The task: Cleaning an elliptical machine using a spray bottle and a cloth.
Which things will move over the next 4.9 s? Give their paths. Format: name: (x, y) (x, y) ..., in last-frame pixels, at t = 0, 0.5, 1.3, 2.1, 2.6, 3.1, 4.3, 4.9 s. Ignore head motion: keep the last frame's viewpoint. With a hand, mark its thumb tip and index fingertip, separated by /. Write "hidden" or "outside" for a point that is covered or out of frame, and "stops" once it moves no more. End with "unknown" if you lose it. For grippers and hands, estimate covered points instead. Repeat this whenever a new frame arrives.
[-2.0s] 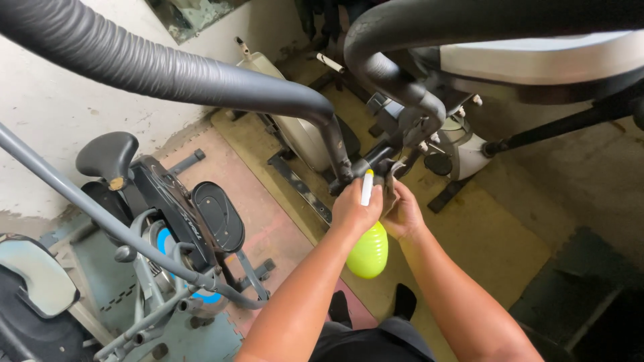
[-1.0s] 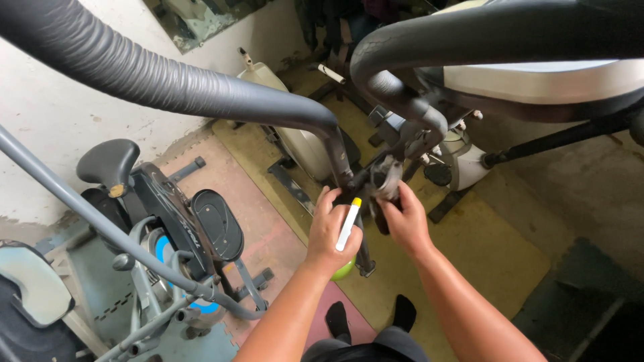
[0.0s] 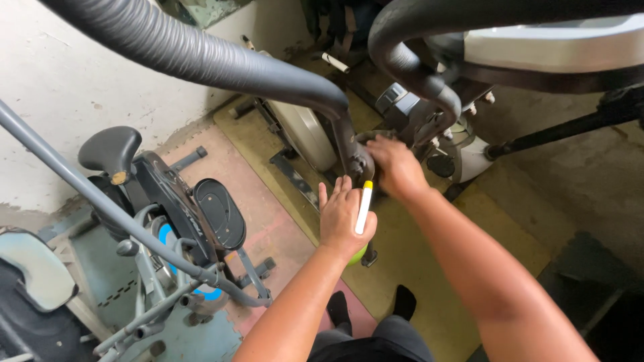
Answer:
yellow-green spray bottle: (359, 235) (350, 238) (333, 237) (331, 233) (332, 233) (329, 232) (343, 237) (349, 256)
gray-brown cleaning cloth: (374, 138) (377, 153) (351, 151) (365, 152) (345, 102) (350, 108) (366, 187) (354, 182)
left hand: (366, 213)/(358, 198) (361, 211)/(356, 190) (339, 217)/(337, 195) (336, 212)/(332, 189) (338, 212)/(335, 183) (336, 208)/(332, 179) (350, 231)/(349, 211) (355, 249)/(351, 232)
right hand: (374, 168)/(366, 149) (371, 186)/(359, 168) (344, 163)/(349, 148) (364, 161)/(360, 146) (326, 127)/(339, 103) (326, 128)/(345, 102) (347, 197)/(354, 188) (340, 193)/(345, 184)

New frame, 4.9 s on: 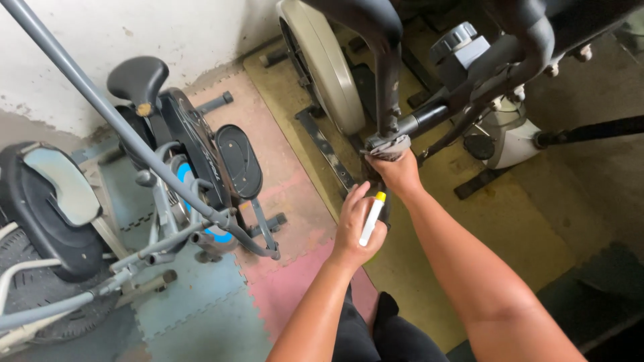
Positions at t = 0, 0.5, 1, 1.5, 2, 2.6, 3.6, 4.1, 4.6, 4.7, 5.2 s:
yellow-green spray bottle: (369, 227) (381, 235) (373, 234) (365, 242) (362, 235) (340, 225) (319, 213) (334, 222) (340, 232) (336, 229) (258, 195)
gray-brown cleaning cloth: (387, 150) (389, 191) (409, 179) (393, 180) (390, 174) (321, 6) (321, 12) (339, 18) (413, 98) (410, 86) (307, 29)
left hand: (377, 221)/(376, 202) (387, 228)/(386, 210) (379, 225)/(375, 207) (370, 230)/(365, 210) (368, 221)/(365, 200) (349, 199)/(350, 171) (327, 172)/(321, 138) (342, 177)/(324, 142) (349, 186)/(340, 149) (347, 184)/(341, 145) (275, 152)/(278, 103)
right hand: (370, 159)/(377, 150) (374, 199)/(378, 190) (385, 193)/(403, 176) (383, 184)/(392, 177) (388, 184)/(394, 172) (348, 76)/(348, 36) (353, 64)/(346, 16) (365, 67)/(364, 18) (436, 77)/(411, 68) (421, 85)/(414, 56) (335, 67)/(342, 6)

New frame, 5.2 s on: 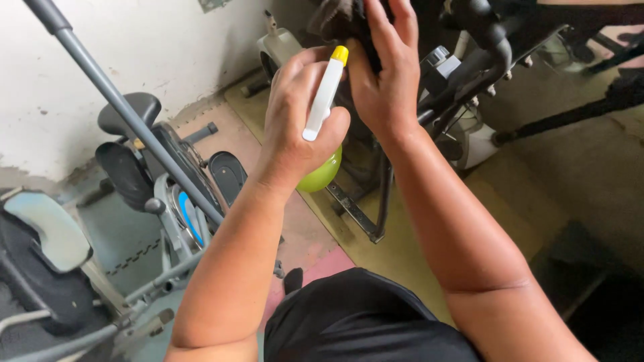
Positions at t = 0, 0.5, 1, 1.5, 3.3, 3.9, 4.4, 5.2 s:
yellow-green spray bottle: (319, 146) (295, 137) (295, 133) (316, 130) (368, 22) outside outside outside
gray-brown cleaning cloth: (342, 20) (363, 26) (379, 30) (380, 19) outside outside outside outside
left hand: (333, 108)/(336, 68) (315, 104)/(325, 69) (320, 101)/(332, 70) (343, 96)/(356, 64) outside outside outside outside
right hand: (361, 49)/(372, 0) (376, 55)/(392, 15) (382, 61)/(398, 17) (385, 51)/(395, 5) outside outside outside outside

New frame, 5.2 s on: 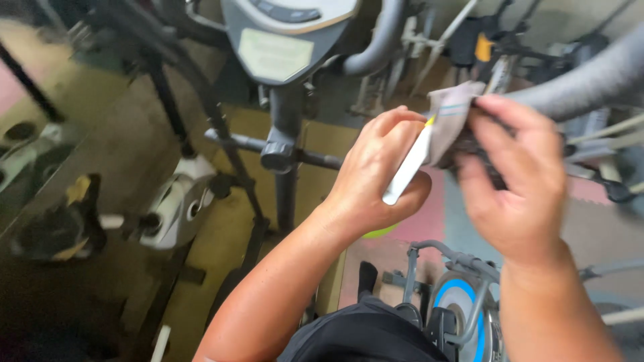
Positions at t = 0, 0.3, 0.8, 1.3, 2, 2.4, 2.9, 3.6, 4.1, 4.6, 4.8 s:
yellow-green spray bottle: (390, 199) (427, 205) (458, 200) (475, 200) (457, 196) (469, 164) (456, 189) (456, 188) (459, 180) (468, 171) (467, 173)
gray-brown cleaning cloth: (455, 123) (607, 88) (618, 79) outside (591, 54) (565, 109) outside outside (592, 46) (578, 49) outside
left hand: (418, 180)/(424, 139) (462, 193)/(490, 148) (492, 176)/(513, 153) (505, 171)/(530, 147) (494, 157)/(508, 141) (547, 110)/(550, 84) (502, 153)/(525, 127) (490, 154)/(514, 130) (495, 141)/(511, 115) (497, 136)/(513, 106) (494, 135)/(510, 107)
right hand: (466, 153)/(475, 115) (576, 142)/(599, 105) (612, 112)/(620, 73) (641, 81)/(616, 46) (582, 100)/(575, 69) (530, 146)/(547, 118) (642, 19)/outside (599, 68)/(592, 39) (570, 80)/(588, 52) (640, 13)/outside outside

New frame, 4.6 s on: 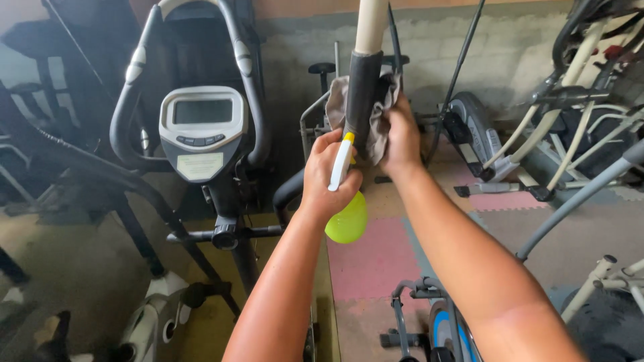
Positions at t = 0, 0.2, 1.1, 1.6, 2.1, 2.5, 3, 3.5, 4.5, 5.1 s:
yellow-green spray bottle: (345, 203) (344, 204) (344, 207) (345, 205) (343, 190) (347, 157) (347, 155) (357, 151) (342, 146) (344, 148)
gray-brown cleaning cloth: (372, 116) (372, 74) (345, 106) (346, 65) (353, 60) (354, 15) (361, 24) (368, 11) (346, 3) outside
left hand: (352, 175)/(351, 155) (349, 175)/(349, 156) (352, 178)/(352, 159) (352, 178)/(351, 158) (355, 153)/(356, 136) (368, 118)/(371, 96) (365, 119)/(375, 85) (372, 116)/(378, 96) (357, 112)/(360, 96) (357, 112)/(362, 95)
right hand: (387, 93)/(384, 67) (393, 57)/(363, 53) (349, 114)/(346, 100) (350, 93)/(346, 78) (357, 84)/(355, 68) (368, 33)/(364, 19) (380, 48)/(362, 40) (377, 18)/(361, 13) (355, 19)/(337, 11) outside

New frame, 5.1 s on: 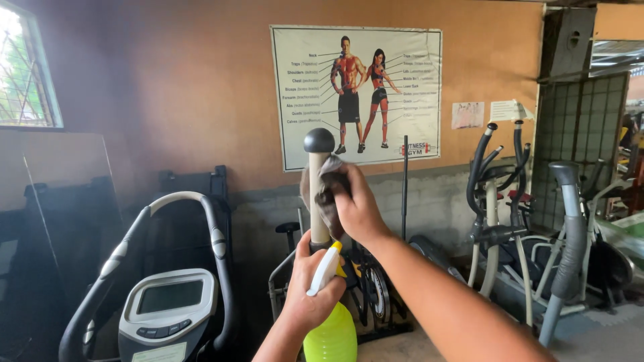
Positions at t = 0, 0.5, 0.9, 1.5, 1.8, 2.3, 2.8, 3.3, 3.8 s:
yellow-green spray bottle: (329, 320) (315, 323) (312, 264) (310, 248) (309, 250) (306, 251) (297, 224) (270, 213) (283, 228)
gray-brown cleaning cloth: (330, 193) (315, 215) (364, 139) (322, 136) (331, 136) (310, 150) (314, 127) (303, 141) (330, 169)
left hand: (337, 284)/(338, 269) (324, 283)/(327, 260) (335, 221)/(337, 205) (338, 204)/(337, 190) (337, 207)/(337, 191) (328, 214)/(333, 200) (314, 184)/(318, 154) (282, 168)/(283, 129) (294, 181)/(300, 143)
right hand: (331, 192)/(322, 180) (332, 188)/(306, 197) (366, 135)/(357, 125) (314, 119)/(313, 127) (320, 120)/(320, 126) (297, 144)/(289, 143) (315, 145)/(318, 118) (292, 143)/(294, 131) (328, 141)/(308, 146)

